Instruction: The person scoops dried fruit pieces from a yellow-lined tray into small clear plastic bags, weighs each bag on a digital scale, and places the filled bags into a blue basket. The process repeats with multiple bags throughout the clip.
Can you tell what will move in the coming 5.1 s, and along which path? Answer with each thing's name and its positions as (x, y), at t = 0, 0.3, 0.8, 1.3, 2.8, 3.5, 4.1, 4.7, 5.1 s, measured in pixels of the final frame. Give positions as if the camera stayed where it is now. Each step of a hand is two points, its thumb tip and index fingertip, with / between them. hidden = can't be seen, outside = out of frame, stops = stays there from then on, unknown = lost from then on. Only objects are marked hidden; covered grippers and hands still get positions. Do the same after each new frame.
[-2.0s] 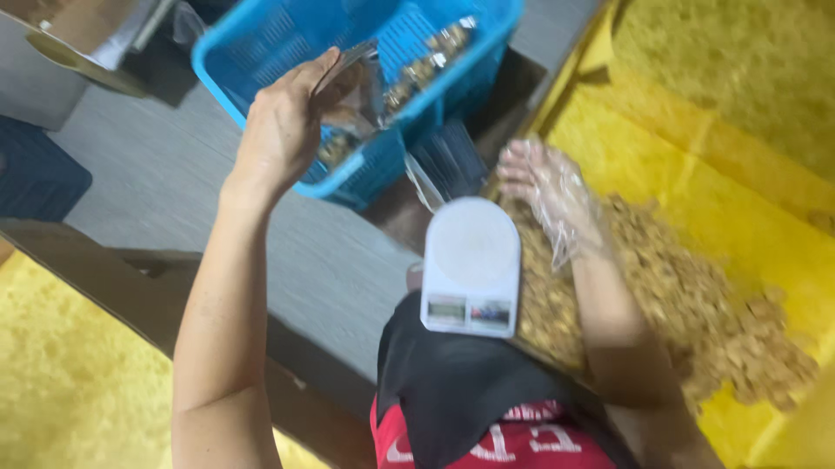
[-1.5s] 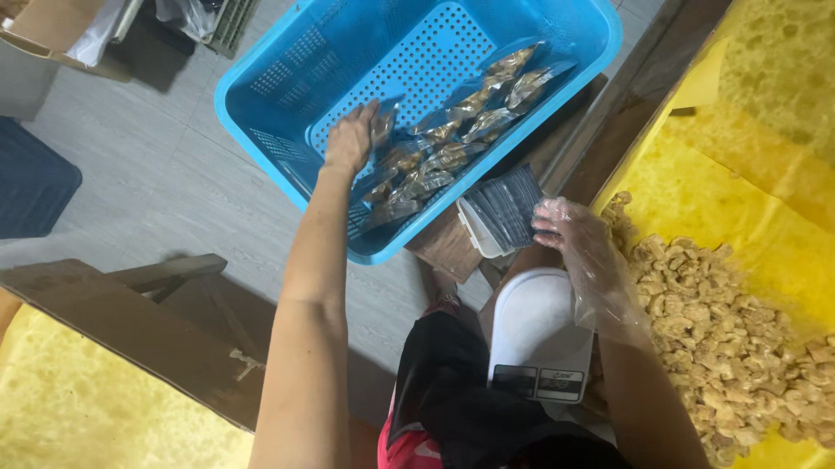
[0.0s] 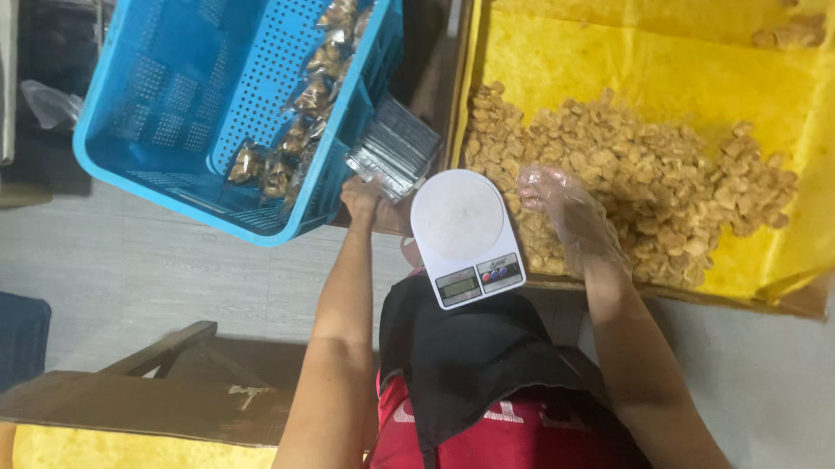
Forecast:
clear silver-backed zip pouch: (382, 169) (376, 168) (584, 105) (669, 149) (725, 265) (704, 262) (625, 134) (628, 152) (632, 158)
left hand: (380, 176)/(375, 177) (372, 167)/(370, 163) (610, 169)/(604, 169) (661, 189)/(650, 193) (740, 223)/(719, 244) (729, 225)/(715, 236) (646, 192)/(692, 147) (648, 199)/(642, 179) (652, 187)/(645, 178)
right hand: (536, 177)/(526, 174) (586, 185)/(572, 176) (673, 173)/(645, 153) (720, 185)/(691, 189) (682, 129)/(752, 80) (656, 156)/(692, 100) (698, 189)/(682, 166) (675, 187)/(656, 172) (676, 189)/(661, 164)

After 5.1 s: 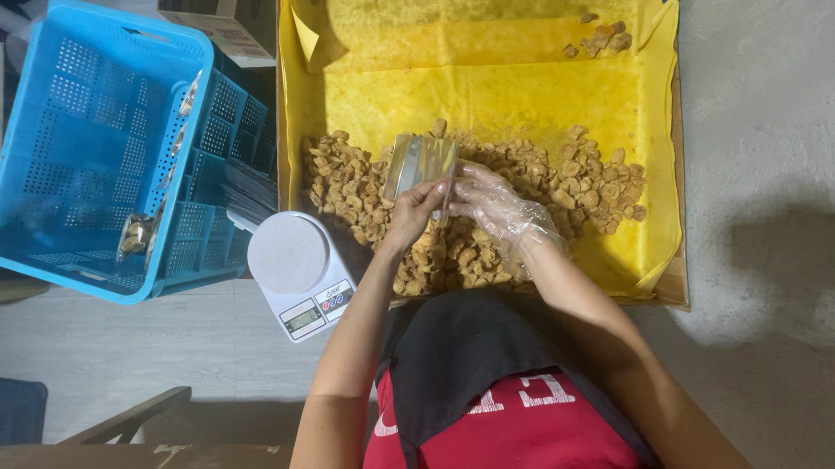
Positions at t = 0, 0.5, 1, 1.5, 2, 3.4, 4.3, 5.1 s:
clear silver-backed zip pouch: (421, 169) (419, 162) (417, 167) (419, 176) (416, 177) (447, 164) (449, 166) (440, 166)
left hand: (444, 191)/(450, 183) (449, 195)/(444, 180) (441, 192)/(440, 192) (431, 204)/(429, 184) (434, 207)/(429, 175) (353, 166)/(365, 158) (379, 169)/(385, 161) (355, 170)/(372, 166)
right hand: (457, 188)/(450, 169) (456, 192)/(447, 167) (449, 189)/(447, 186) (444, 187)/(440, 180) (447, 176)/(442, 182) (503, 172)/(501, 163) (479, 168)/(475, 156) (491, 167)/(489, 157)

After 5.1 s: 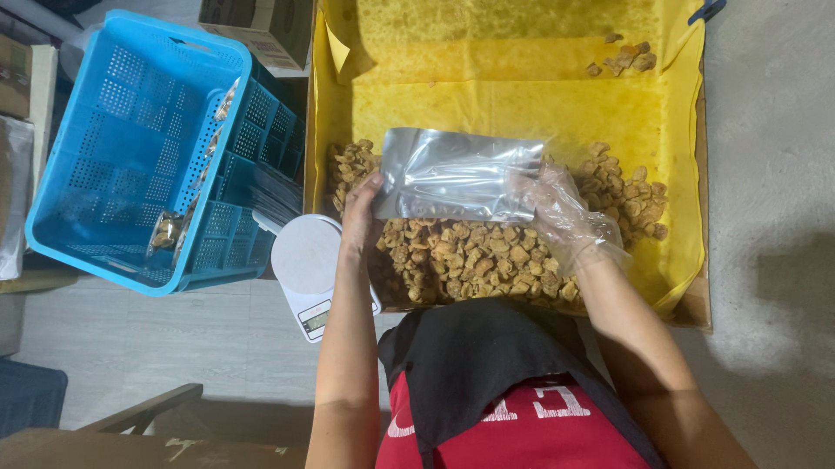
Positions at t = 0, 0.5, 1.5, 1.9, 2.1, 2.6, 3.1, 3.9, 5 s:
clear silver-backed zip pouch: (461, 176) (464, 176) (479, 180) (487, 141) (417, 142) (363, 191) (380, 201) (482, 195) (464, 204)
handful of dried fruit pieces: hidden hidden hidden hidden hidden hidden (474, 209) (508, 154) hidden
left hand: (378, 177)/(394, 174) (391, 178)/(387, 165) (395, 172)/(397, 180) (446, 164)/(470, 158) (394, 169)/(420, 131) (341, 213)/(348, 165) (362, 224)/(371, 175) (482, 221)/(455, 174) (459, 220)/(454, 183)
right hand: (512, 179)/(510, 169) (513, 183)/(510, 171) (522, 183)/(513, 177) (478, 159)/(470, 135) (470, 170)/(477, 127) (458, 241)/(441, 193) (466, 235)/(453, 204) (528, 161)/(528, 112) (566, 151)/(558, 132)

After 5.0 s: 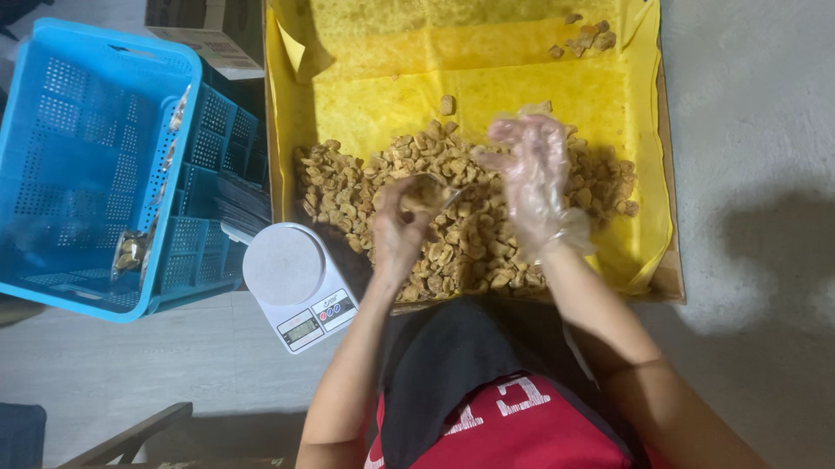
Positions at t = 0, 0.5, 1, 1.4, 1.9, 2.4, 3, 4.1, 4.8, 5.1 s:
clear silver-backed zip pouch: (428, 199) (383, 216) (391, 215) (400, 206) (457, 192) (455, 196) (441, 207) (391, 235) (438, 213) (440, 209)
handful of dried fruit pieces: hidden hidden hidden (479, 200) (489, 163) (460, 190) hidden hidden hidden hidden
handful of dried fruit pieces: hidden hidden hidden hidden hidden hidden hidden hidden (485, 182) (448, 203)
left hand: (424, 217)/(416, 178) (369, 235)/(371, 190) (380, 229)/(384, 189) (394, 227)/(391, 182) (459, 215)/(438, 167) (457, 221)/(442, 172) (420, 216)/(430, 179) (366, 252)/(376, 210) (439, 225)/(431, 181) (429, 223)/(422, 179)
right hand: (520, 139)/(513, 120) (476, 211)/(496, 162) (488, 221)/(476, 175) (474, 221)/(463, 184) (500, 160)/(499, 132) (503, 132)/(510, 116) (496, 162)/(488, 142) (519, 218)/(539, 197) (511, 157)/(496, 139) (478, 151)/(489, 127)

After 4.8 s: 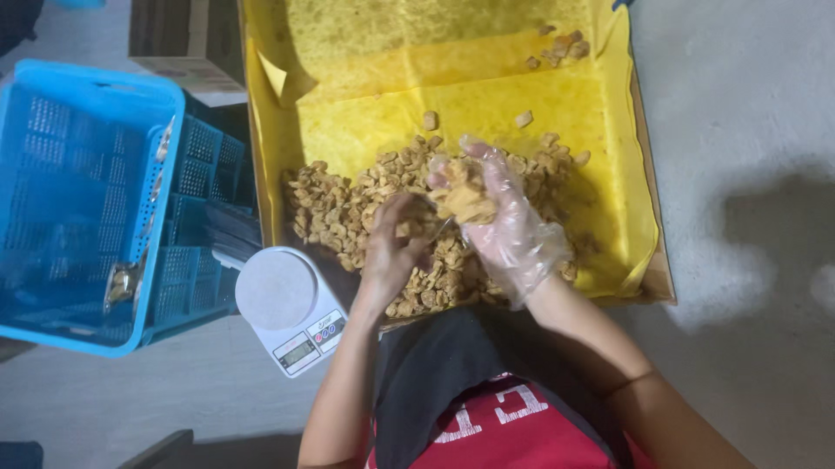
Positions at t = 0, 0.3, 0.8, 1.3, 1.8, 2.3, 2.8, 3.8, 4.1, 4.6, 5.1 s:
clear silver-backed zip pouch: (421, 224) (423, 220) (393, 227) (356, 242) (333, 246) (238, 279) (205, 294) (233, 216) (274, 190) (305, 168) (317, 181)
handful of dried fruit pieces: (463, 193) (428, 216) hidden hidden hidden hidden hidden hidden hidden hidden hidden
left hand: (423, 236)/(412, 193) (413, 236)/(403, 192) (377, 244)/(377, 199) (345, 258)/(346, 215) (317, 255)/(321, 225) (206, 310)/(198, 269) (115, 322)/(140, 317) (161, 213)/(161, 224) (189, 146)/(194, 160) (249, 148)/(243, 152) (296, 187)/(299, 189)
right hand: (487, 167)/(471, 150) (453, 164)/(462, 139) (461, 176)/(468, 148) (527, 166)/(541, 149) (512, 163)/(524, 148) (453, 182)/(456, 169) (439, 194)/(441, 180) (364, 242)/(351, 234) (355, 213)/(327, 207) (372, 204)/(358, 199) (409, 183)/(406, 175)

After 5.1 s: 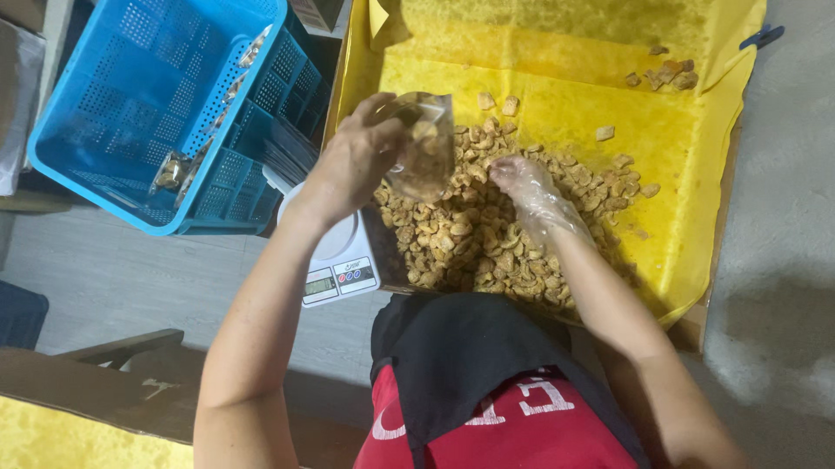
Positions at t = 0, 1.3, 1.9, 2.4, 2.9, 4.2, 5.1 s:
clear silver-backed zip pouch: (417, 146) (411, 176) (417, 179) (417, 179) (407, 168) (433, 173) (438, 190)
single dried fruit piece: hidden (459, 130) (429, 174) (432, 176) hidden hidden hidden
left hand: (397, 145)/(399, 148) (392, 192)/(392, 150) (412, 181)/(408, 175) (411, 166)/(416, 163) (405, 157)/(403, 137) (413, 194)/(419, 156) (435, 180)/(441, 172)
right hand: (487, 178)/(485, 170) (452, 150)/(445, 126) (444, 177)/(430, 159) (447, 181)/(428, 160) (442, 191)/(421, 178) (495, 141)/(486, 127) (455, 187)/(441, 166)

